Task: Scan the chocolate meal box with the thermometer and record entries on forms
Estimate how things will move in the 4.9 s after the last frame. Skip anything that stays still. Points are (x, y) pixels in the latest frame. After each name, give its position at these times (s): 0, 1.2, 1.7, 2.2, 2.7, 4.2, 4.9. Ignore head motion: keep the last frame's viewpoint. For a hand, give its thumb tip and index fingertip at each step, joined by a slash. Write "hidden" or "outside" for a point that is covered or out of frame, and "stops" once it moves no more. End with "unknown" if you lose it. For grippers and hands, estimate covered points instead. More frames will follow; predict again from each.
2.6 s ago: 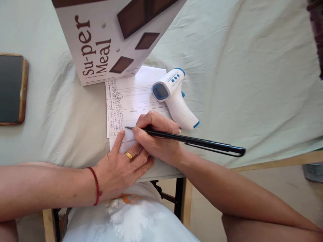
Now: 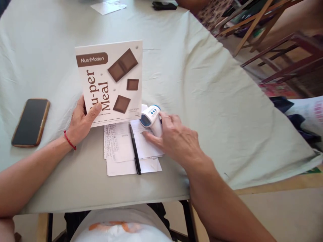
black pen: (135, 148) (135, 148) (135, 148) (135, 148) (135, 148) (135, 148) (146, 147)
Su-per Meal chocolate box: (110, 83) (117, 84) (117, 85) (116, 84) (114, 86) (107, 73) (112, 88)
white and blue infrared thermometer: (153, 121) (135, 134) (137, 133) (135, 134) (157, 128) (153, 128) (153, 128)
left hand: (102, 104)/(99, 95) (112, 114)/(99, 98) (112, 115)/(99, 98) (112, 117)/(97, 96) (110, 116)/(98, 99) (106, 110)/(90, 88) (116, 139)/(125, 127)
right hand: (146, 129)/(156, 115) (129, 141)/(129, 143) (130, 140)/(130, 143) (129, 146)/(126, 141) (146, 135)/(144, 130) (140, 130)/(142, 126) (144, 140)/(134, 129)

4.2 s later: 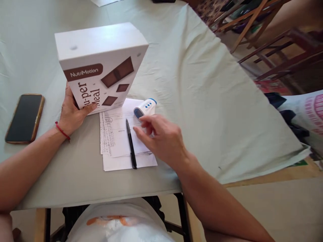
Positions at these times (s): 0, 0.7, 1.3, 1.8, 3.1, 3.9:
black pen: (131, 144) (140, 142) (160, 149) (154, 155) (155, 156) (157, 155)
Su-per Meal chocolate box: (101, 67) (106, 83) stops
left hand: (101, 106)/(85, 83) (112, 135)/(121, 123) (114, 140)/(121, 127) stops
right hand: (136, 126)/(137, 122) (139, 135)/(129, 124) (126, 147)/(126, 147) (122, 150)/(122, 154) (124, 150)/(124, 155) (125, 150)/(126, 154)

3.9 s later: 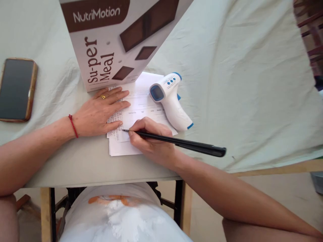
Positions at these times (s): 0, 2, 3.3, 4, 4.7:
black pen: (170, 140) (140, 122) stops
Su-per Meal chocolate box: (119, 38) (116, 6) (128, 23) (128, 24) (125, 27)
white and blue infrared thermometer: (170, 101) (170, 101) (148, 101) (147, 101) (163, 102)
left hand: (120, 122)/(129, 108) (106, 81)/(77, 23) (118, 77)/(102, 63) (117, 78)/(102, 61) (116, 77)/(102, 56)
right hand: (133, 133)/(134, 138) (156, 102)/(170, 80) (148, 108)/(138, 114) (140, 108)/(136, 115) (152, 114)/(145, 107)

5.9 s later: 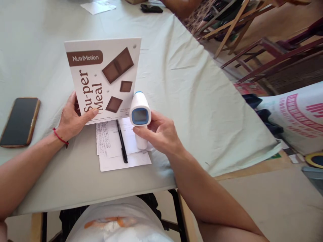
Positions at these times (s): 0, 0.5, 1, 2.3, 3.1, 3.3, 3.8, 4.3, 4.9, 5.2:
black pen: (122, 141) (122, 141) (122, 141) (146, 153) (144, 155) (144, 155) stops
Su-per Meal chocolate box: (104, 80) (100, 75) (93, 71) (99, 85) stops
left hand: (100, 110)/(90, 95) (96, 108)/(80, 86) (90, 106)/(64, 76) (109, 142)/(111, 131) stops
right hand: (132, 129)/(137, 125) (134, 124)/(143, 122) (129, 129)/(122, 129) (118, 152)/(119, 154) (118, 152)/(119, 157) (118, 152)/(119, 157) (119, 152)/(120, 155) stops

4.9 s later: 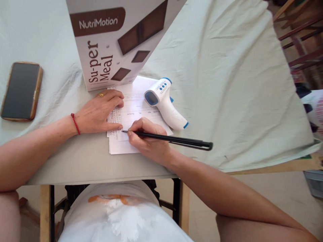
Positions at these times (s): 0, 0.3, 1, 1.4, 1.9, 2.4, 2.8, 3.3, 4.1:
black pen: (165, 138) (165, 138) (164, 137) (169, 134) (166, 135) (158, 134) (133, 119) stops
Su-per Meal chocolate box: (119, 40) (119, 40) (119, 40) (119, 40) (119, 40) (119, 40) (119, 40) (114, 17) (119, 33)
white and blue infrared thermometer: (165, 103) (165, 103) (165, 103) (165, 103) (165, 103) (165, 103) (165, 103) (159, 96) (183, 91)
left hand: (118, 125)/(122, 111) (118, 124)/(121, 111) (118, 125)/(121, 111) (119, 125)/(121, 111) (119, 125)/(121, 111) (118, 126)/(121, 111) (117, 111)/(121, 98) (106, 90)/(77, 39) (111, 74)/(97, 59)
right hand: (131, 134)/(132, 137) (132, 134)/(132, 137) (131, 134)/(132, 137) (134, 131)/(135, 135) (132, 132)/(134, 136) (139, 118)/(133, 116) (146, 113)/(138, 97) (154, 106)/(161, 97) (159, 115)/(151, 112)

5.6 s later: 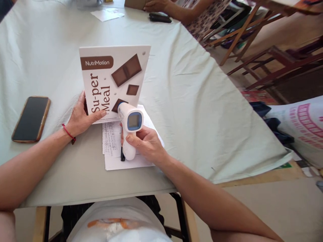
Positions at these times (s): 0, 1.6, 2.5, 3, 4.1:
black pen: (123, 153) (123, 153) (123, 153) (120, 144) (155, 155)
Su-per Meal chocolate box: (114, 82) (98, 73) (101, 77) stops
white and blue infrared thermometer: (130, 128) (149, 120) (146, 113) stops
left hand: (109, 113)/(99, 93) (92, 102)/(67, 69) (113, 146)/(118, 125) (113, 143)/(117, 124) (118, 145)/(122, 126)
right hand: (124, 136)/(126, 136) (138, 125)/(139, 125) (137, 125)/(132, 122) (128, 134)/(129, 142) (127, 152)/(131, 155)

